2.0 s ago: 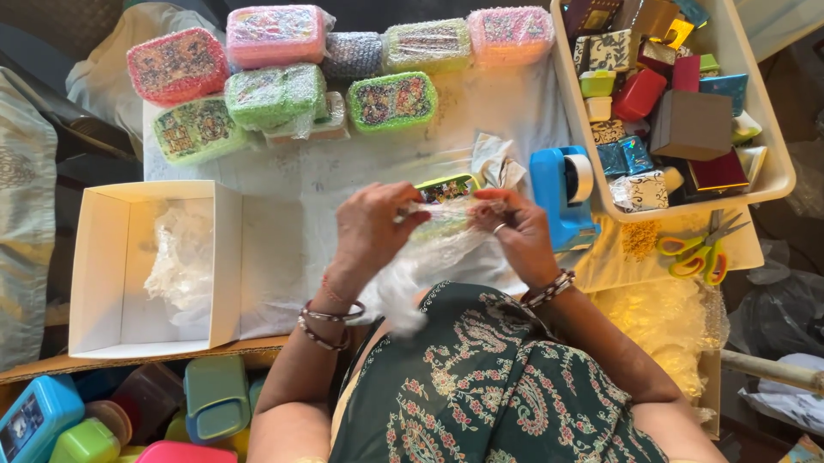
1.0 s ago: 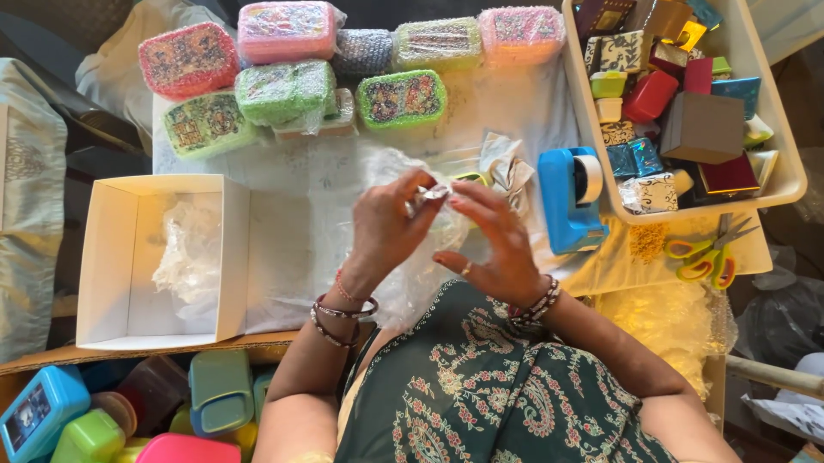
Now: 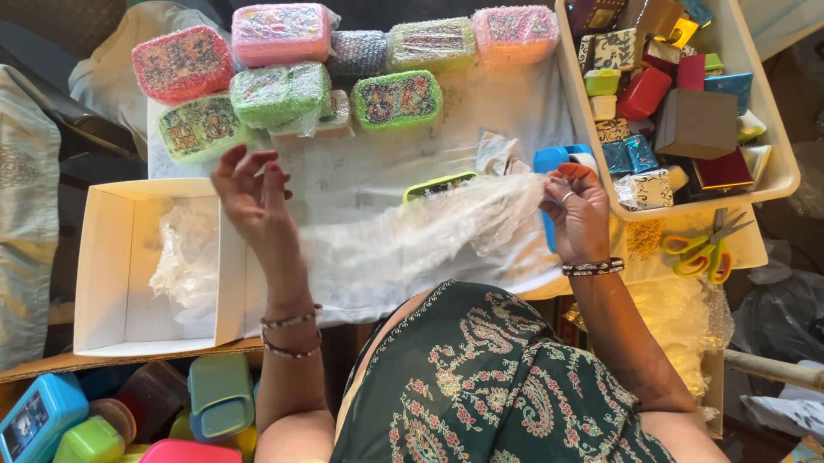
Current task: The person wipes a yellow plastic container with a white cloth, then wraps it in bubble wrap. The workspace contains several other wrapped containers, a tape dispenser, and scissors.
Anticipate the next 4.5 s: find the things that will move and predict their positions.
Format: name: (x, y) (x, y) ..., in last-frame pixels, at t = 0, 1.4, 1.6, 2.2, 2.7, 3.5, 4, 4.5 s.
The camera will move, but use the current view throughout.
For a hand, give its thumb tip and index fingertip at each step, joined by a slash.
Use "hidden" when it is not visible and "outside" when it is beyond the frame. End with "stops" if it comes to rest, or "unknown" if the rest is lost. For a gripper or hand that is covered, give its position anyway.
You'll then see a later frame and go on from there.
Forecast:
clear bubble wrap sheet: (425, 238) (435, 247) (448, 238) (482, 232) (455, 273) (356, 328) (367, 293) (394, 275)
left hand: (273, 164)/(245, 147) (407, 202)/(401, 196) (359, 205)/(382, 184) (413, 228)/(413, 219) (397, 205)/(406, 202) (410, 240)/(422, 233) (442, 228)/(444, 215) (424, 259)/(429, 225)
right hand: (553, 182)/(563, 168) (514, 204)/(523, 203) (551, 183)/(552, 189) (580, 185)/(577, 189) (532, 252)/(533, 233) (533, 260)/(531, 252) (463, 284)/(454, 267) (460, 247)/(456, 233)

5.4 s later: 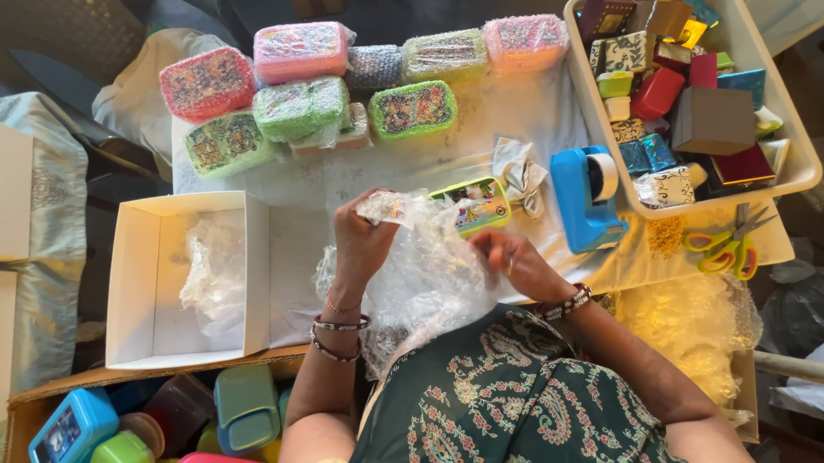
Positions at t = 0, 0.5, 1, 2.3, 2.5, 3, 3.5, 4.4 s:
clear bubble wrap sheet: (418, 270) (415, 289) (410, 285) (437, 277) (437, 268) (428, 279) (432, 288) (440, 286)
left hand: (398, 212)/(398, 201) (425, 233)/(423, 221) (411, 237)/(407, 228) (450, 256)/(431, 206) (415, 237)/(393, 235) (434, 217)/(435, 216) (478, 283)/(464, 228) (467, 267)/(465, 259)
right hand: (491, 254)/(472, 250) (466, 258)/(469, 249) (481, 241)/(481, 243) (491, 230)/(484, 224) (523, 214)/(514, 212) (468, 260)/(474, 213) (475, 253)/(467, 236) (479, 245)/(471, 234)

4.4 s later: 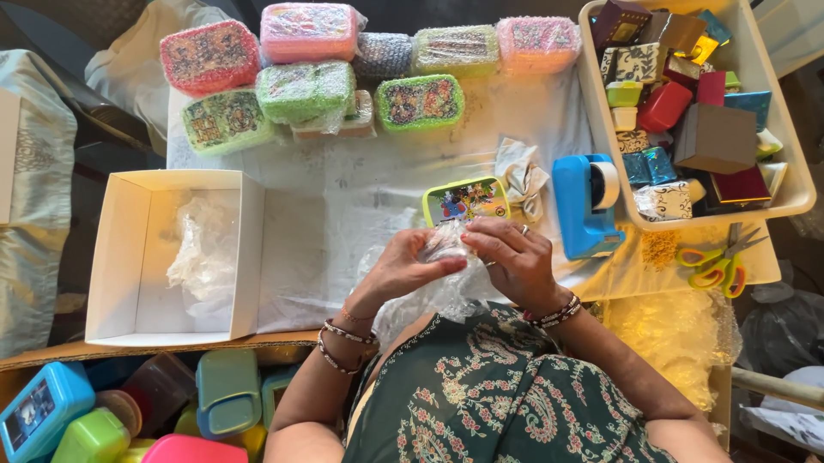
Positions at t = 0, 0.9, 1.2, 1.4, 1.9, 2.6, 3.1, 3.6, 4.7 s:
clear bubble wrap sheet: (431, 283) (452, 276) (456, 276) (449, 280) (426, 252) (389, 235) (352, 226) (365, 262) (415, 246)
yellow plastic container with cartoon lid: (466, 206) (466, 206) (466, 206) (466, 206) (466, 206) (466, 206) (466, 206) (457, 202) (535, 201)
left hand: (461, 266)/(459, 257) (483, 287)/(475, 276) (476, 254)/(466, 241) (474, 261)/(461, 241) (394, 194)/(394, 199) (460, 253)/(444, 210) (382, 242)/(394, 210) (424, 290)/(415, 261) (474, 264)/(464, 231)
right hand: (475, 245)/(467, 234) (522, 203)/(510, 210) (525, 200)/(506, 205) (514, 213)/(496, 221) (521, 201)/(511, 212) (473, 174)/(470, 178) (449, 192)/(448, 172) (468, 208)/(468, 184) (583, 202)/(537, 191)

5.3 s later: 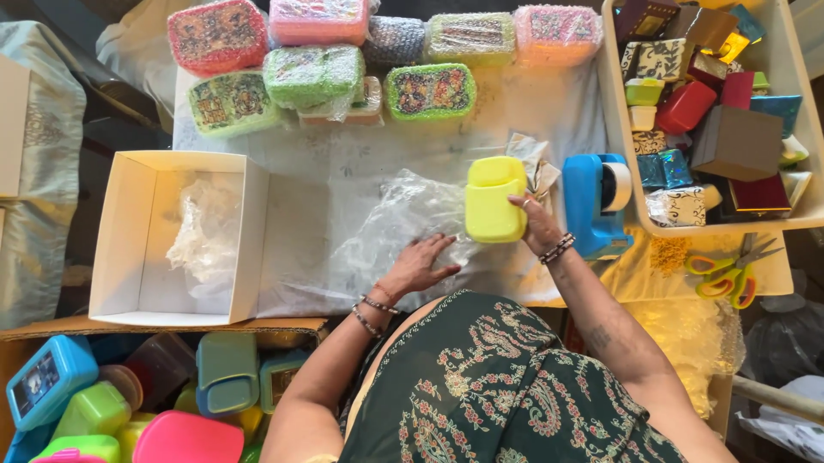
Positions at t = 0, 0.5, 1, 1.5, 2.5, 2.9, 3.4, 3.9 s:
clear bubble wrap sheet: (406, 229) (424, 221) (427, 221) (426, 212) (437, 203) (442, 201) (452, 200) (468, 198)
yellow plastic container with cartoon lid: (496, 199) (481, 189) (464, 226) (449, 218) stops
left hand: (460, 270)/(456, 236) (454, 265)/(469, 239) (439, 293)/(448, 267) (443, 267)/(447, 251) (461, 226)/(456, 223) (460, 191)/(457, 189) (421, 192)/(418, 189) (454, 182)/(448, 179)
right hand: (508, 198)/(498, 186) (515, 192)/(501, 170) (489, 204)/(473, 202) (468, 197)/(474, 184) (467, 235)/(462, 219) (468, 220)/(468, 206) (462, 225)/(467, 213) (499, 207)/(495, 212)

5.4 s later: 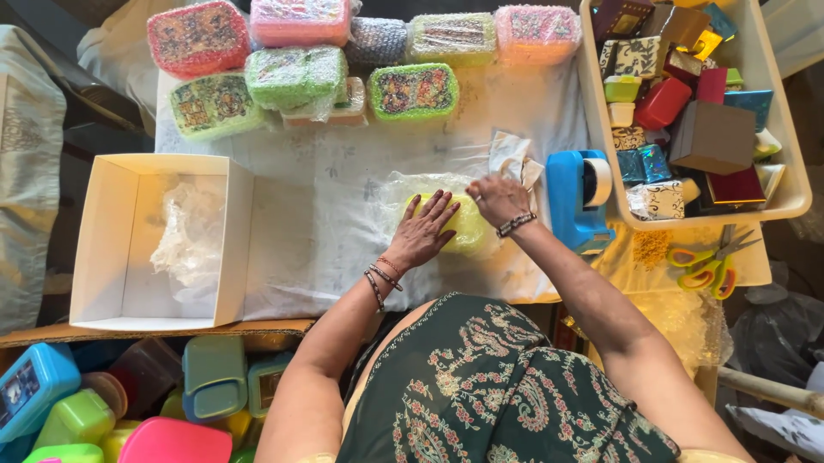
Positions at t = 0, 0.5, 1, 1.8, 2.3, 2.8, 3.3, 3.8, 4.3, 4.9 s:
left hand: (453, 234)/(457, 202) (452, 233)/(454, 202) (452, 233)/(456, 202) (454, 232)/(443, 206) (428, 204)/(438, 188) (398, 235)/(396, 235) (456, 245)/(451, 203) (455, 242)/(460, 211) stops
right hand: (466, 196)/(473, 191) (457, 184)/(460, 179) (453, 189)/(466, 167) (454, 223)/(452, 208) (456, 229)/(448, 206) (452, 230)/(451, 214) (455, 230)/(457, 217) (503, 209)/(496, 198) (532, 188)/(532, 189) (493, 216)/(497, 216)

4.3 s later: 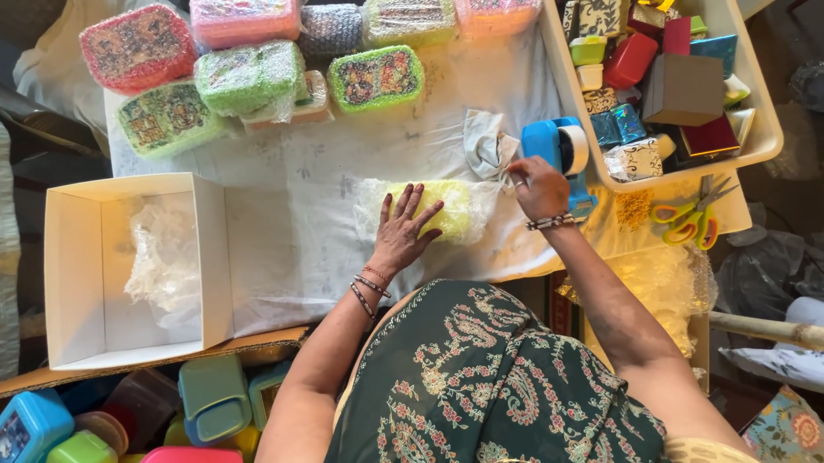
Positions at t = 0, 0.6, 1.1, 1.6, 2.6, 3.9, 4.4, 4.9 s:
left hand: (440, 232)/(441, 202) (440, 230)/(440, 201) (442, 232)/(441, 202) (443, 230)/(444, 200) (433, 222)/(452, 190) (446, 234)/(450, 186) (444, 238)/(444, 184) (444, 236)/(440, 185)
right hand: (510, 169)/(510, 170) (475, 201)/(478, 201) (475, 199)/(477, 210) (479, 192)/(479, 193) (487, 192)/(489, 194) (500, 177)/(496, 201) (476, 198)/(490, 194) (465, 197)/(462, 175)

